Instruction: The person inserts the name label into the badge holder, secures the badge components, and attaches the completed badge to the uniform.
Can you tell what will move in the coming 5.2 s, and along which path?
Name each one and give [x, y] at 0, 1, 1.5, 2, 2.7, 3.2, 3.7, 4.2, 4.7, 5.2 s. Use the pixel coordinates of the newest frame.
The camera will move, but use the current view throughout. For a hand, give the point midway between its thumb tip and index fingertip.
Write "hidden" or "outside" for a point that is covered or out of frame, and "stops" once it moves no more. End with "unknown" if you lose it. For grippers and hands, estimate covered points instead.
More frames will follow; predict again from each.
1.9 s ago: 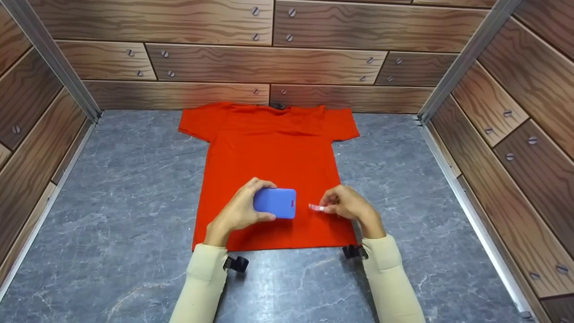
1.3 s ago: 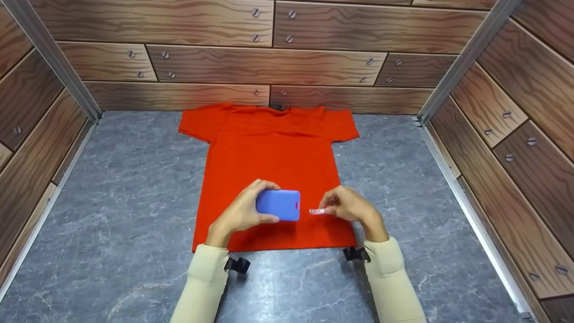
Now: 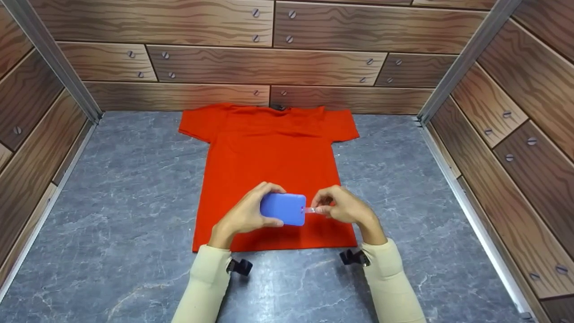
blue badge holder: [283, 209] [283, 206] [300, 213] [295, 215] [293, 214] [290, 218] [290, 222] [280, 223] stops
clear strap badge clip with metal pin: [313, 210] [306, 208] [303, 209] [301, 211] [299, 211] stops
left hand: [293, 211] [292, 207] [292, 207] [294, 207] [299, 208] [301, 212] [302, 218] stops
right hand: [322, 215] [315, 211] [315, 212] [313, 213] [312, 214] [307, 216] stops

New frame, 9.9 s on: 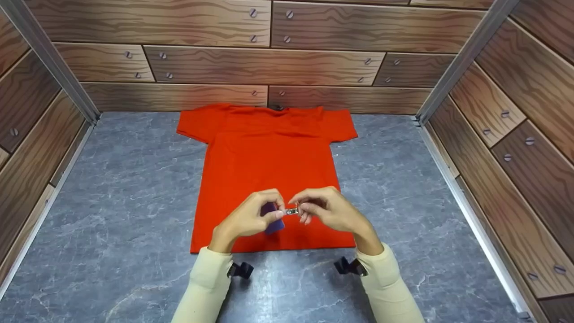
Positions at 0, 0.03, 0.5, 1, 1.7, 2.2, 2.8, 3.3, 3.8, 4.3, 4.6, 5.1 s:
blue badge holder: [273, 220] [273, 220] [276, 222] [283, 224] [291, 226] [289, 229] [287, 235] [286, 234] [287, 233] [286, 234] [289, 234] [291, 235]
left hand: [292, 218] [292, 218] [294, 222] [297, 224] [298, 203] [304, 202] stops
right hand: [303, 210] [303, 211] [302, 221] [301, 222] [305, 205] stops

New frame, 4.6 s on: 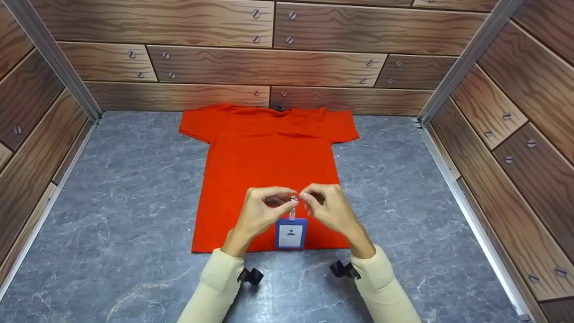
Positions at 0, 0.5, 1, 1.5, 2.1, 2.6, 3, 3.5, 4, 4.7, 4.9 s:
blue badge holder: [291, 234] [292, 235] [298, 235] [297, 232] [296, 233] [296, 233] [296, 233] [305, 240] [302, 233] [298, 230] [292, 223]

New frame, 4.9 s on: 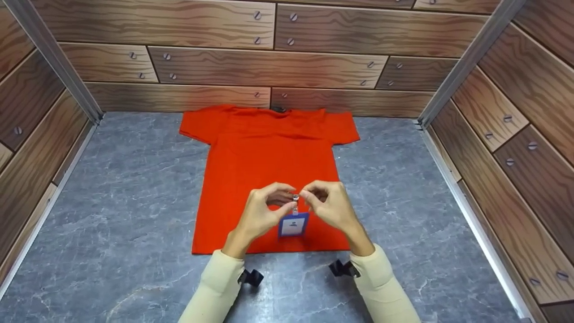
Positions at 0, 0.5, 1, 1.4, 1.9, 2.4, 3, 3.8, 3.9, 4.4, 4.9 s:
blue badge holder: [293, 225] [293, 219] [291, 209] [288, 198] [286, 186] [283, 177] [280, 170] [285, 171] [287, 170] [295, 173] [297, 172]
clear strap badge clip with metal pin: [296, 201] [293, 192] [291, 178] [290, 168] [289, 156] [283, 148] [280, 143] [289, 145] [290, 145] [297, 149] [297, 148]
left hand: [305, 202] [300, 189] [299, 171] [297, 162] [297, 151] [290, 144] [288, 139] [295, 141] [297, 142] [302, 145] [302, 146]
right hand: [308, 199] [305, 189] [304, 175] [304, 165] [310, 153] [313, 140] [311, 138] [313, 144] stops

